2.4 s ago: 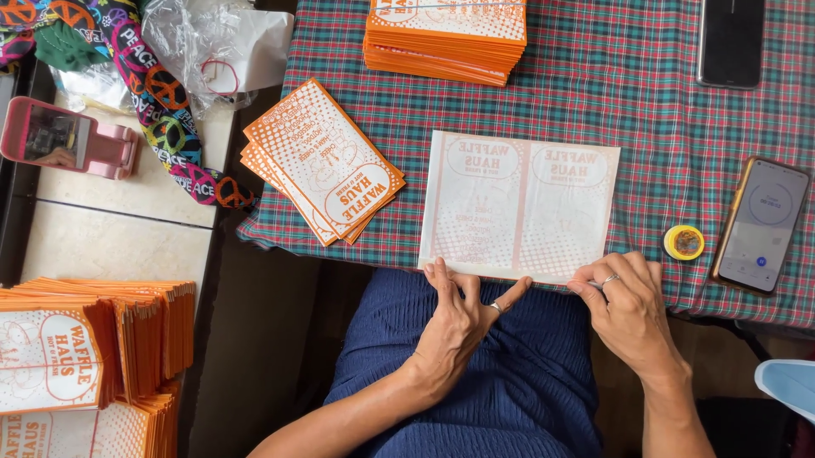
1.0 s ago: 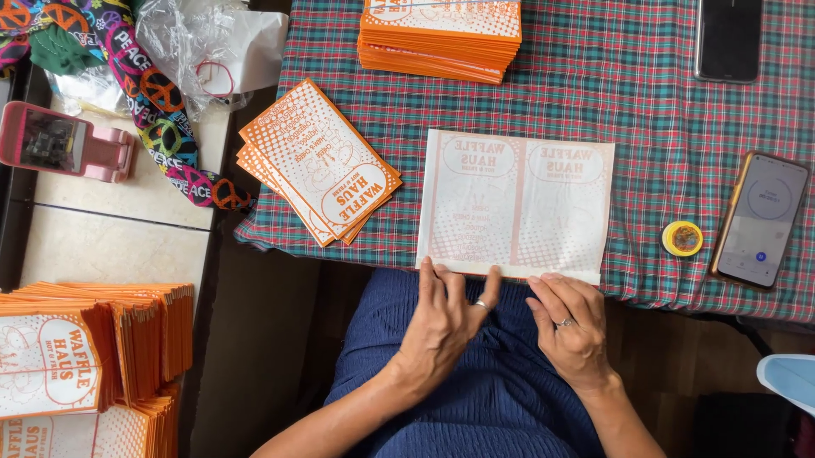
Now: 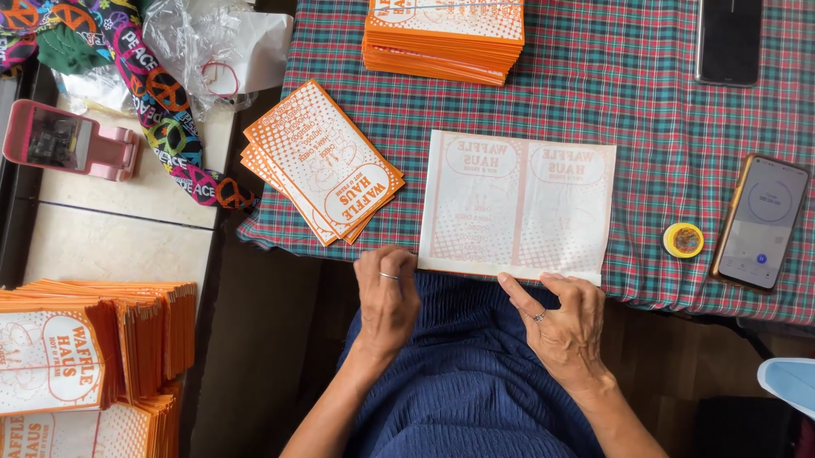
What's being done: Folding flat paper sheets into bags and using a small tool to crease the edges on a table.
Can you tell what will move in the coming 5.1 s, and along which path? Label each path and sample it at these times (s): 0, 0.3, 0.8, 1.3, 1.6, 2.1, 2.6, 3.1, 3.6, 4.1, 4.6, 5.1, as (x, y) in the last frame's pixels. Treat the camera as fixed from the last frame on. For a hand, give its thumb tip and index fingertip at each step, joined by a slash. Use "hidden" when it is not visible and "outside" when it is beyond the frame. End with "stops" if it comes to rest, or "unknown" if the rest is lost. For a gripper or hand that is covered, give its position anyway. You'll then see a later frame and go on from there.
white and orange printed paper bag sheet: (518, 206) (519, 206) (518, 206) (517, 208) (517, 209) (535, 221) (520, 203) (514, 196) stops
left hand: (408, 255)/(409, 257) (454, 282)/(464, 270) (466, 276)/(462, 270) (444, 277)/(441, 262) (420, 266)/(425, 260) (474, 305)/(477, 280) (473, 274)/(485, 260) (502, 278)/(487, 287) (491, 298)/(516, 272) (538, 280)/(541, 278) (545, 278)/(529, 276) (543, 279)/(530, 276)
right hand: (520, 289)/(504, 277) (522, 289)/(505, 276) (593, 294)/(614, 277) (514, 287)/(506, 275) (500, 284)/(506, 274) (505, 287)/(495, 288) (568, 272)/(559, 279) (565, 289)/(576, 278) (566, 288)/(567, 286) (567, 291)/(576, 274) (569, 279)/(575, 283) (567, 280)/(573, 284)

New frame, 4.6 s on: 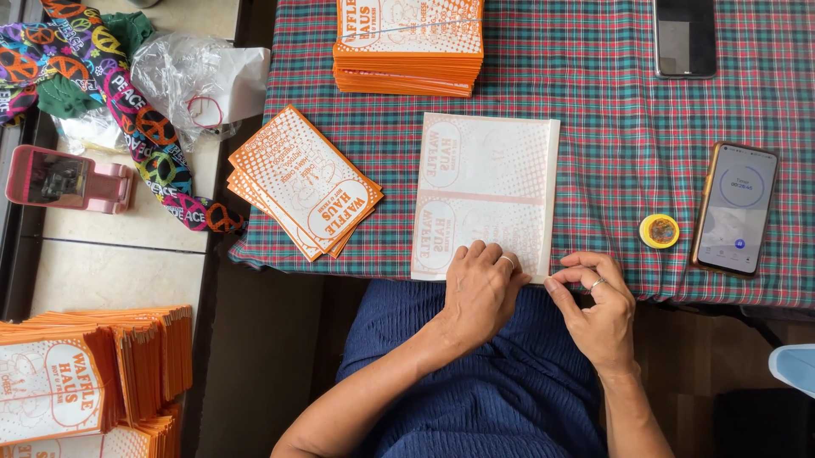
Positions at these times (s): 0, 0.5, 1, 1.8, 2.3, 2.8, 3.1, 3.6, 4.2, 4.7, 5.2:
left hand: (526, 278)/(511, 277) (524, 279)/(511, 277) (524, 280)/(511, 277) (526, 273)/(510, 273) (529, 273)/(512, 272) (530, 283)/(516, 276) (529, 281)/(516, 276) (530, 281)/(515, 278) (531, 275)/(512, 274) (478, 278)/(460, 270) (435, 268)/(418, 271)
right hand: (548, 277)/(555, 280) (547, 278)/(553, 281) (545, 278)/(553, 278) (563, 289)/(554, 288) (567, 294)/(558, 290) (550, 275)/(555, 280) (547, 277)/(554, 282) (545, 276)/(554, 284) (553, 299)/(538, 296) (524, 302)/(515, 287) (516, 299)/(511, 284)

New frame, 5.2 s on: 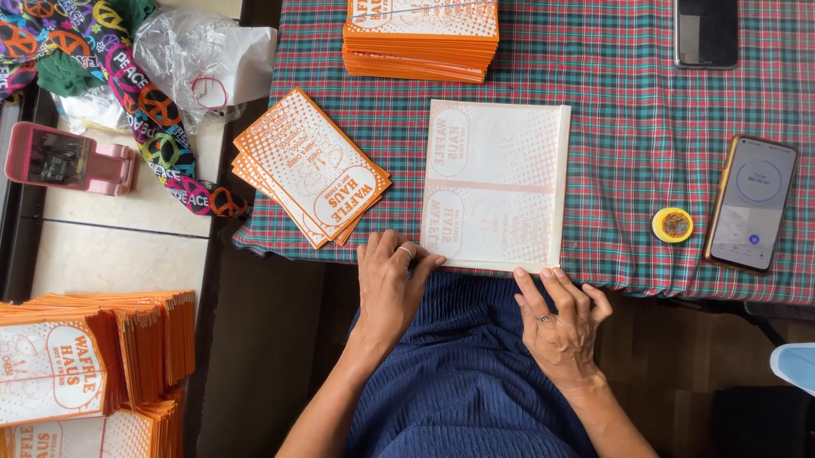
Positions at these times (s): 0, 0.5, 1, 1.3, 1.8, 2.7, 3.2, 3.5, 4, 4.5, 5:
left hand: (441, 256)/(424, 258) (438, 254)/(420, 263) (407, 254)/(426, 255) (431, 267)/(450, 266) (420, 255)/(420, 256) (466, 287)/(491, 271) (453, 287)/(476, 271) (434, 278)/(418, 259) (411, 259)/(412, 263) (518, 299)/(541, 279) (513, 295)/(543, 277)
right hand: (523, 289)/(518, 273) (526, 285)/(517, 270) (530, 286)/(520, 271) (533, 288)/(507, 274) (535, 285)/(507, 274) (564, 279)/(554, 273) (535, 289)/(527, 275) (533, 283)/(527, 273) (534, 280)/(526, 273) (638, 286)/(615, 250) (643, 236)/(655, 246)

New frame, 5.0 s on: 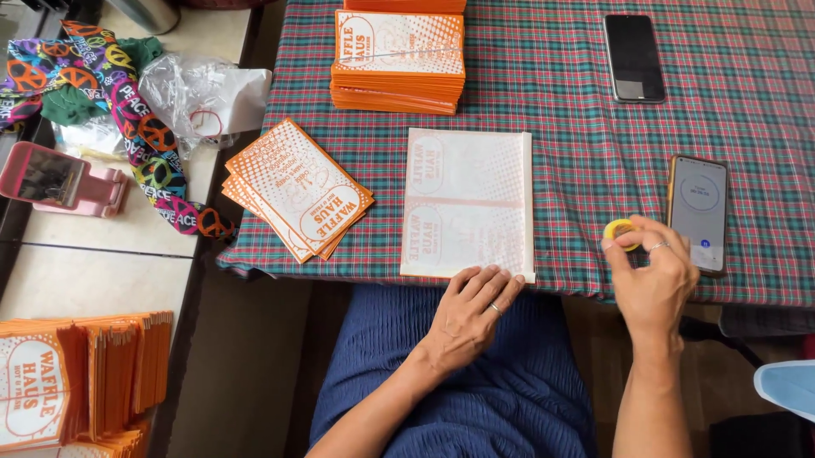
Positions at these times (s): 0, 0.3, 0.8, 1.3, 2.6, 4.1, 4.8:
white and orange printed paper bag sheet: (467, 204) (467, 204) (461, 210) (444, 222) (456, 314) (462, 335) (463, 322)
small round yellow cap: (621, 234) (541, 276) (524, 232) (540, 152) stops
left hand: (495, 300)/(521, 279) (498, 299)/(515, 279) (507, 298)/(514, 294) (511, 299)/(506, 293) (454, 288)/(450, 286) (457, 299)/(450, 299) (467, 279)/(456, 282)
right hand: (608, 239)/(620, 246) (527, 280)/(537, 273) (511, 239)/(519, 232) (533, 167)/(569, 132) (490, 355)/(493, 335) (515, 342)/(518, 341) (536, 299)/(546, 288)

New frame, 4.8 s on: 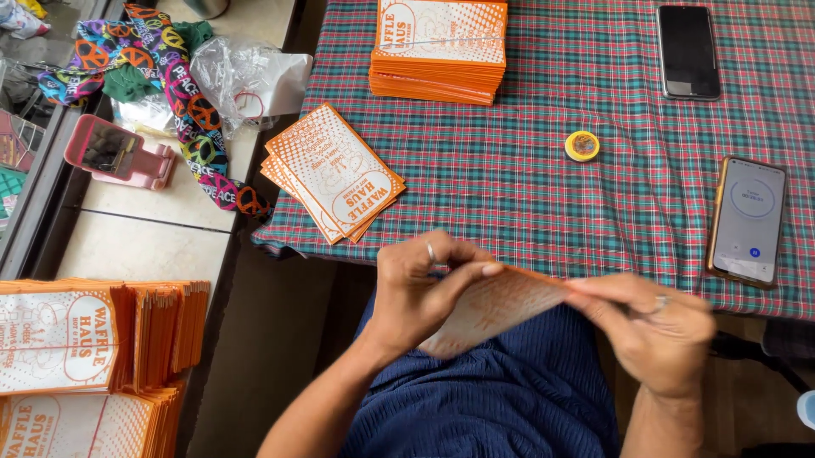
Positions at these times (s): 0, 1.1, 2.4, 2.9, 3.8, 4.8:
white and orange printed paper bag sheet: (490, 309) (492, 199) (489, 205) stops
small round yellow cap: (582, 146) (582, 146) (582, 146) (582, 146) (494, 258) (519, 242)
left hand: (499, 265)/(487, 267) (453, 256)/(468, 255) (455, 265)/(456, 263) (459, 260)/(454, 264) (457, 261)/(456, 256) (448, 266)/(484, 255)
right hand: (566, 292)/(578, 282) (525, 259)/(519, 260) (515, 271)/(511, 268) (509, 270)/(509, 268) (490, 269)/(491, 255) (506, 249)/(513, 233)

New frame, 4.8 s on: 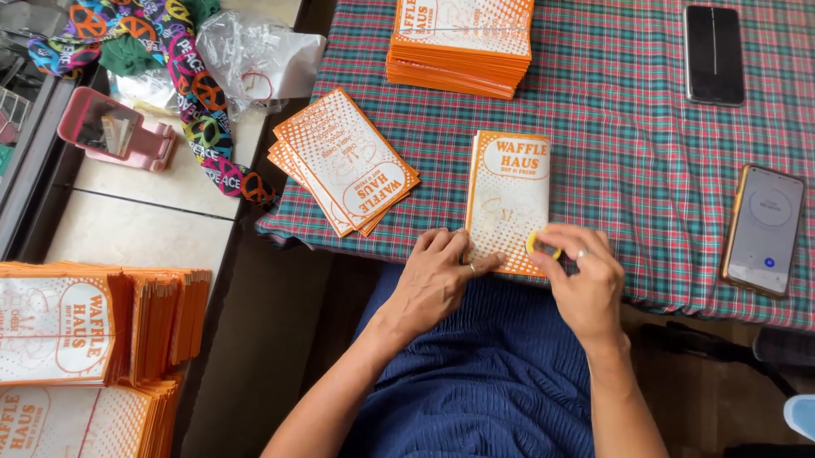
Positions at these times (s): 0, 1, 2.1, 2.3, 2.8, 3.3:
white and orange printed paper bag sheet: (508, 204) (506, 206) (507, 212) (508, 212) (394, 184) (353, 158)
small round yellow cap: (544, 246) (579, 234) (547, 162) (554, 211) (638, 202) (642, 205)
left hand: (465, 266)/(503, 256) (467, 269)/(500, 256) (485, 281)/(485, 240) (475, 274)/(480, 254) (323, 159)/(313, 151) (308, 127)/(286, 122)
right hand: (527, 252)/(536, 236) (561, 241)/(575, 225) (542, 167)/(546, 157) (543, 215)/(549, 210) (627, 202)/(641, 192) (629, 207)/(645, 195)

